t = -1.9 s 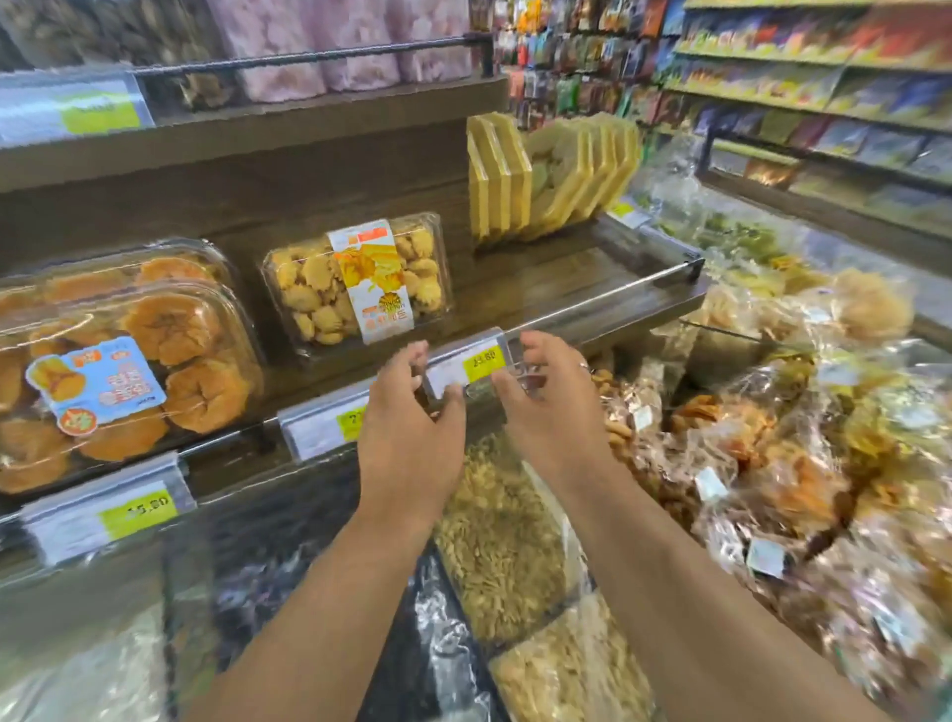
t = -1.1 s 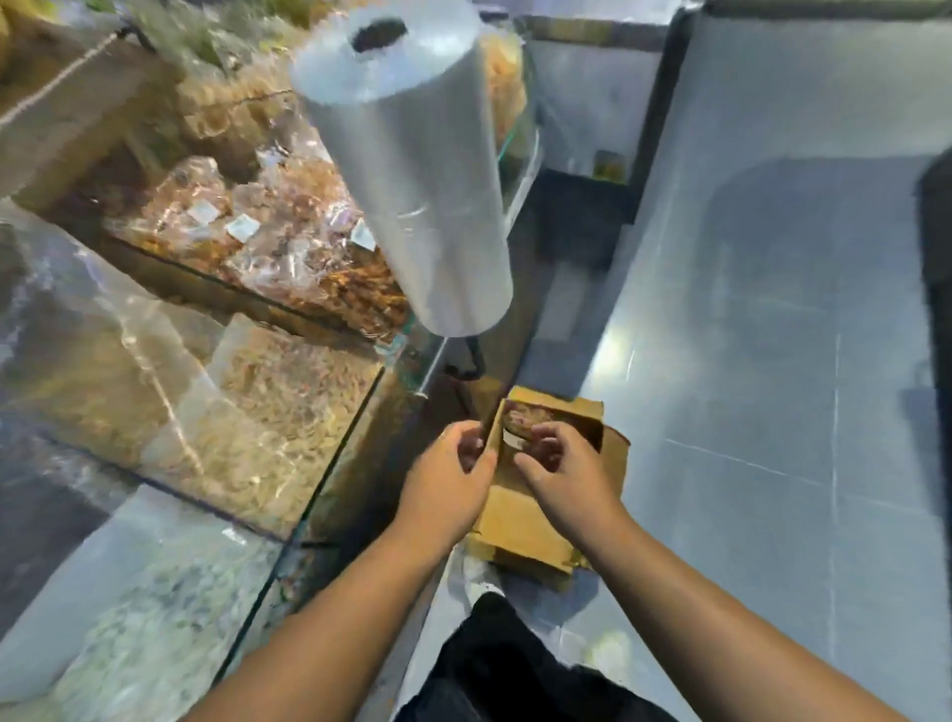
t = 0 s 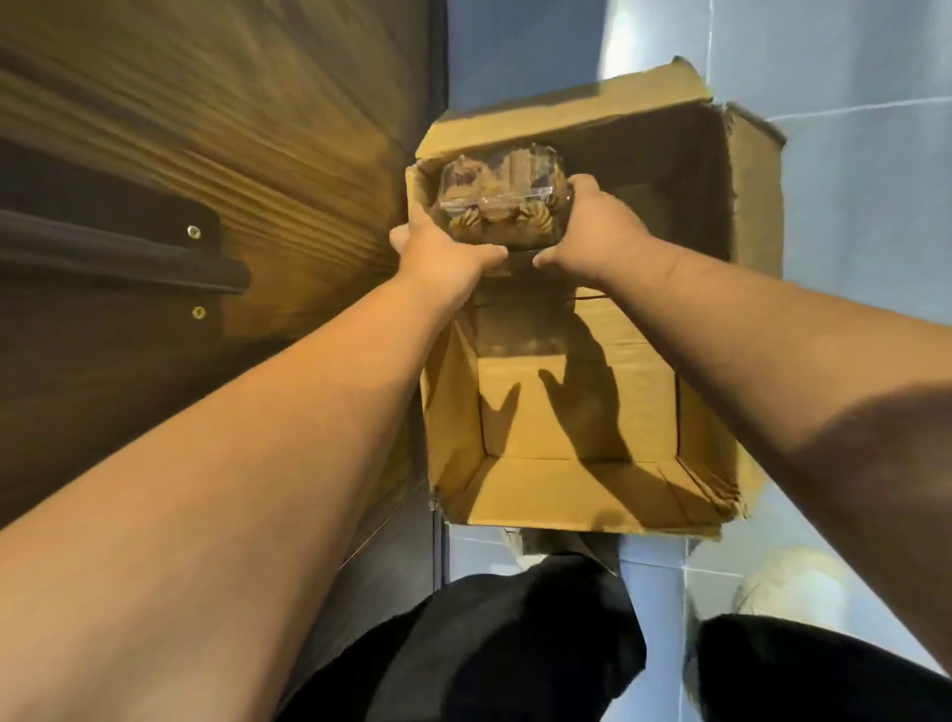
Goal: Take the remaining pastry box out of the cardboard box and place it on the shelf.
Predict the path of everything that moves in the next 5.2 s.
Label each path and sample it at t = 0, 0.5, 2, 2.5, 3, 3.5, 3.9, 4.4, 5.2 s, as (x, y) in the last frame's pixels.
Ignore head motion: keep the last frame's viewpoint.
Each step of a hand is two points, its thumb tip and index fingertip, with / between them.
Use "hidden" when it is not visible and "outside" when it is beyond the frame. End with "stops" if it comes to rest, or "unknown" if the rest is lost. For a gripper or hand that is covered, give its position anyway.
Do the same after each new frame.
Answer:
clear box of chocolate cookies with white label band: (503, 201) (546, 242) hidden hidden hidden hidden hidden hidden hidden
left hand: (506, 248)/(431, 208) (488, 196)/(452, 174) unknown
right hand: (531, 255)/(568, 199) (596, 238)/(641, 196) unknown

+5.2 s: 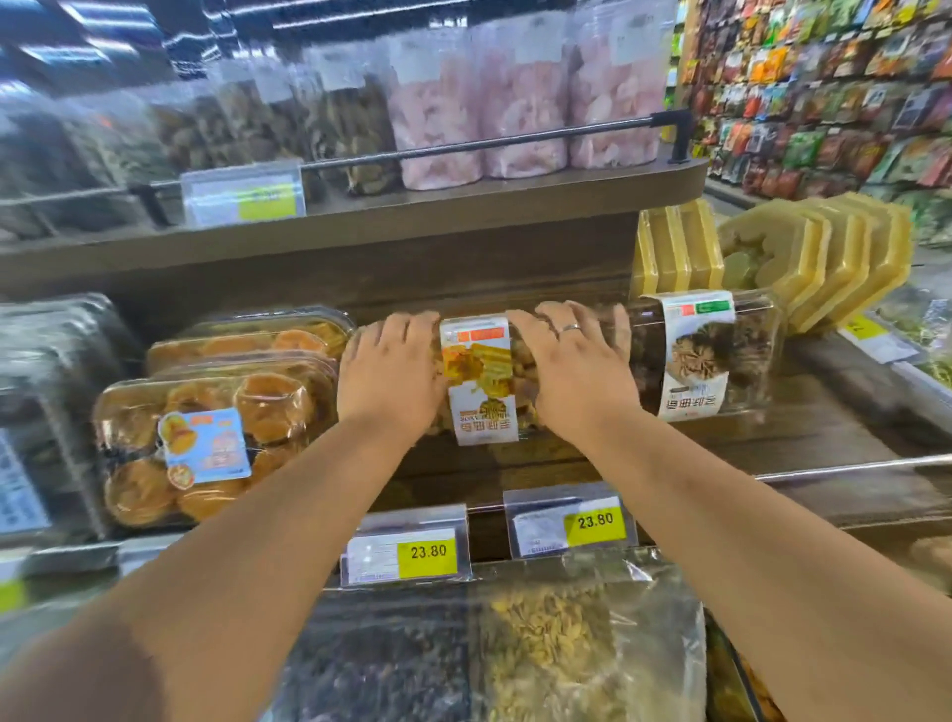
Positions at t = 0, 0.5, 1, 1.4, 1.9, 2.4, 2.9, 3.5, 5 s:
clear box of orange cakes with blue label: (211, 444) (211, 444) (237, 444) (231, 437) (174, 437) (181, 459) (238, 446) (233, 427) (195, 449)
left hand: (442, 366)/(431, 303) (417, 379)/(414, 324) (204, 473)/(159, 383) (180, 474)/(153, 389) outside outside (190, 471)/(177, 391) (186, 423)/(107, 392) (160, 491)/(96, 440)
right hand: (529, 379)/(514, 299) (510, 398)/(478, 310) (259, 478)/(246, 359) (263, 476)/(230, 356) (62, 465)/(58, 359) (54, 458)/(78, 396) (231, 445)/(306, 376) (258, 398)/(346, 366) (267, 407)/(334, 404)

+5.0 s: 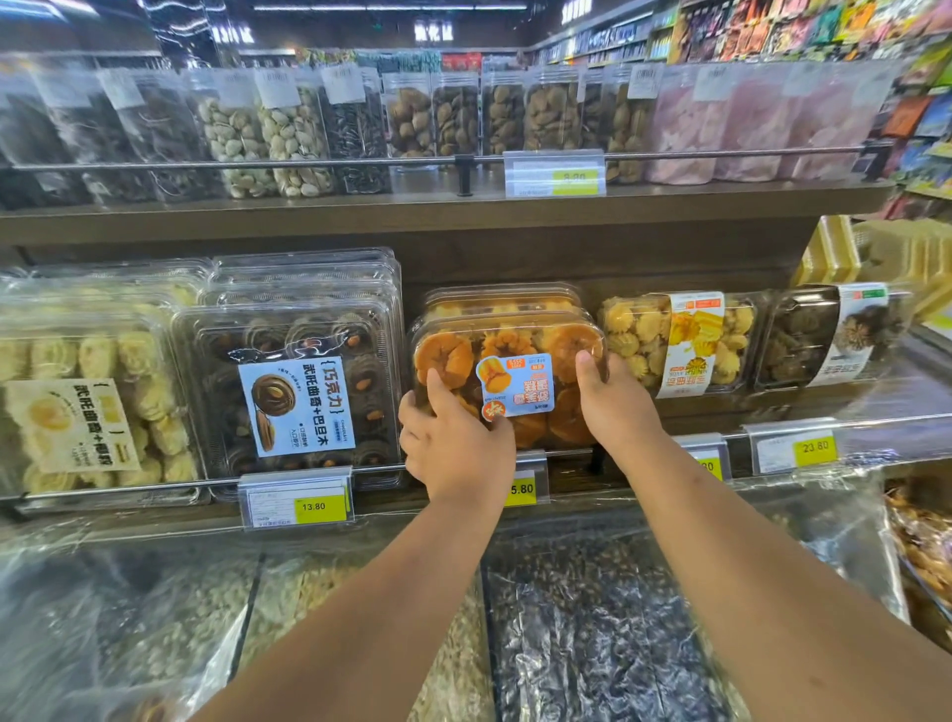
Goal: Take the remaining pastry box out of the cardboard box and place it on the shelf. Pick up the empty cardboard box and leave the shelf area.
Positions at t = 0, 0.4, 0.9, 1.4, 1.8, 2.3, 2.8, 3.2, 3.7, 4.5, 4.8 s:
left hand: (496, 412)/(424, 370) (496, 428)/(430, 371) (350, 373)/(294, 297) (315, 378)/(265, 289) (163, 395)/(73, 319) (143, 434)/(59, 352) (310, 418)/(271, 350) (724, 678)/(697, 590) unknown
right hand: (586, 347)/(602, 353) (573, 369)/(616, 362) (394, 364)/(410, 287) (383, 376)/(357, 282) (218, 385)/(180, 305) (175, 392)/(125, 324) (348, 423)/(358, 352) (790, 715)/(805, 641) unknown

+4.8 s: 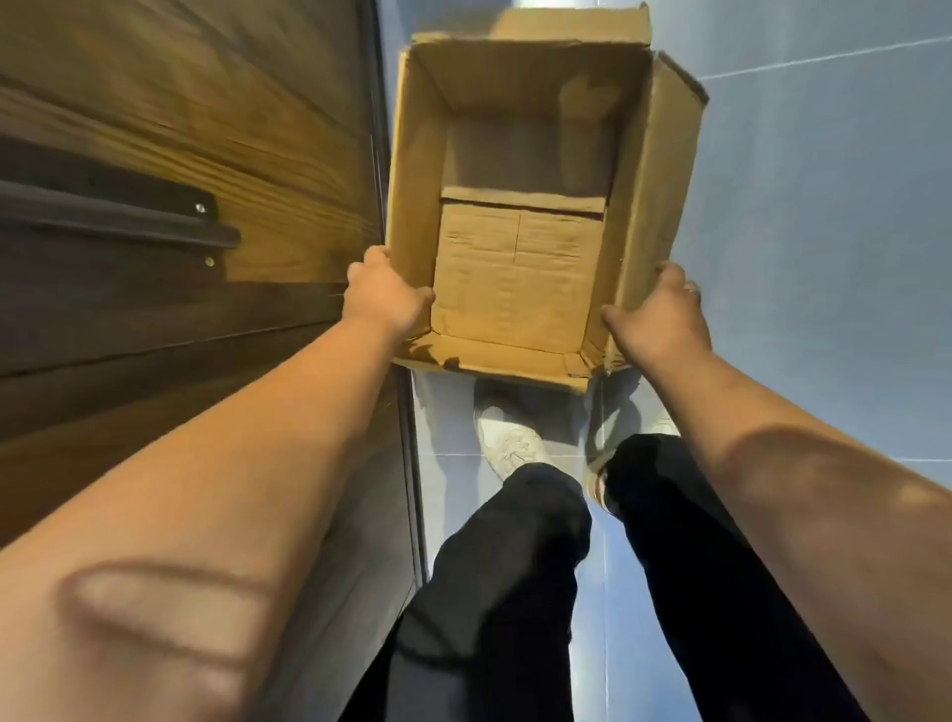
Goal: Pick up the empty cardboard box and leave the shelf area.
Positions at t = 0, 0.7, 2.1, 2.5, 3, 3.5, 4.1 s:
open cardboard box: (528, 216) (547, 196) hidden hidden hidden outside outside
left hand: (436, 289)/(385, 249) (421, 286)/(421, 288) unknown
right hand: (607, 306)/(659, 270) (678, 303)/(667, 277) unknown

